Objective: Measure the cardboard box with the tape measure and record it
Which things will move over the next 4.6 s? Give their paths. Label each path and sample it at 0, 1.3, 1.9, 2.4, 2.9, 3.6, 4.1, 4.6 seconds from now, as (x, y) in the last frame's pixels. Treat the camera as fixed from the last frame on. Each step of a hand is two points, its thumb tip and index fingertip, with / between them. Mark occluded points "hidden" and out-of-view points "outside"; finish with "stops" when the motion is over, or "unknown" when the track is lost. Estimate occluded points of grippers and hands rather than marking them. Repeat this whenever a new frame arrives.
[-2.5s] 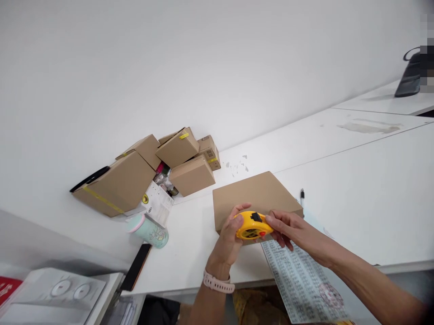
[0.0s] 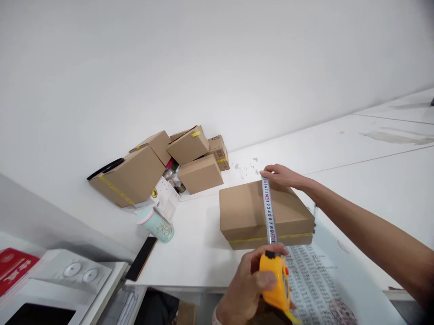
cardboard box with yellow tape: (266, 214) (265, 212) (260, 200) (258, 199) (257, 200) (260, 205) (263, 215) (267, 215)
yellow tape measure: (275, 280) (221, 250) (268, 260) (298, 280) (292, 276) (281, 287) (226, 257) (266, 297)
left hand: (275, 277)/(283, 248) (212, 243)/(215, 229) (270, 266)/(264, 232) (310, 288)/(290, 247) (297, 283)/(288, 248) (288, 307)/(271, 250) (227, 254)/(215, 235) outside/(279, 282)
right hand: (259, 171)/(268, 180) (313, 203)/(301, 200) (270, 165)/(272, 174) (276, 171)/(255, 168) (269, 171)/(257, 171) (269, 173)/(263, 168) (298, 218)/(292, 206) unknown

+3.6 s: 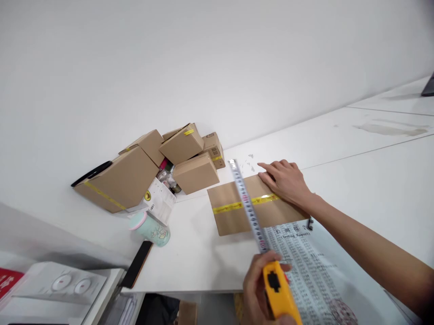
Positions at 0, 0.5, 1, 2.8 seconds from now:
cardboard box with yellow tape: (256, 205) (260, 216) (264, 216) (264, 216)
yellow tape measure: (280, 294) (223, 263) (265, 308) (214, 236)
left hand: (288, 317)/(269, 253) (223, 260)/(211, 239) outside/(278, 288) (253, 285)/(257, 293)
right hand: (264, 172)/(259, 167) (295, 218)/(289, 205) unknown

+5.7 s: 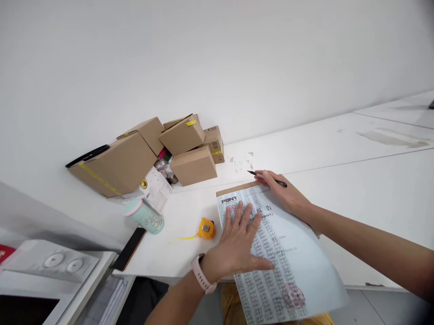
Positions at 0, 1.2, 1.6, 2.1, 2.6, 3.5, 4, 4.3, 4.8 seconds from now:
light blue testing report sheet: (278, 255) (289, 239) (283, 220) stops
left hand: (280, 272)/(262, 214) (267, 195)/(274, 188) stops

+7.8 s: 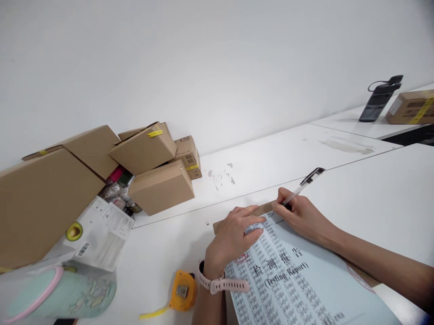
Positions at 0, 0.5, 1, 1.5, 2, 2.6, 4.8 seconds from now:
light blue testing report sheet: (295, 281) (295, 281) (295, 281) (295, 281) (295, 281) (334, 311) outside
black and white pen: (299, 190) (299, 189) (299, 190) (298, 189) (315, 213) (356, 268) (355, 288)
left hand: (260, 231)/(267, 220) (259, 231)/(267, 220) (260, 230)/(268, 221) (260, 230)/(267, 221) (261, 230)/(267, 220) (257, 213)/(248, 194) unknown
right hand: (274, 204)/(283, 211) (274, 205)/(283, 211) (273, 205)/(282, 211) (274, 204)/(283, 211) (277, 190)/(275, 194) (316, 250)/(321, 232) (360, 285)/(356, 282)

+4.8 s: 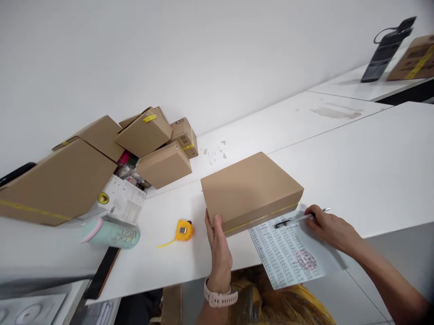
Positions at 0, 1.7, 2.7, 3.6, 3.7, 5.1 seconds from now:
yellow tape measure: (184, 230) (199, 242) (171, 200) (185, 195) (185, 196) (273, 235)
black and white pen: (300, 218) (270, 252) stops
right hand: (307, 218)/(306, 217) (287, 211)/(281, 202) (292, 152)/(303, 159) (264, 163)/(264, 170) (264, 163)/(264, 171) (228, 161)/(234, 163)

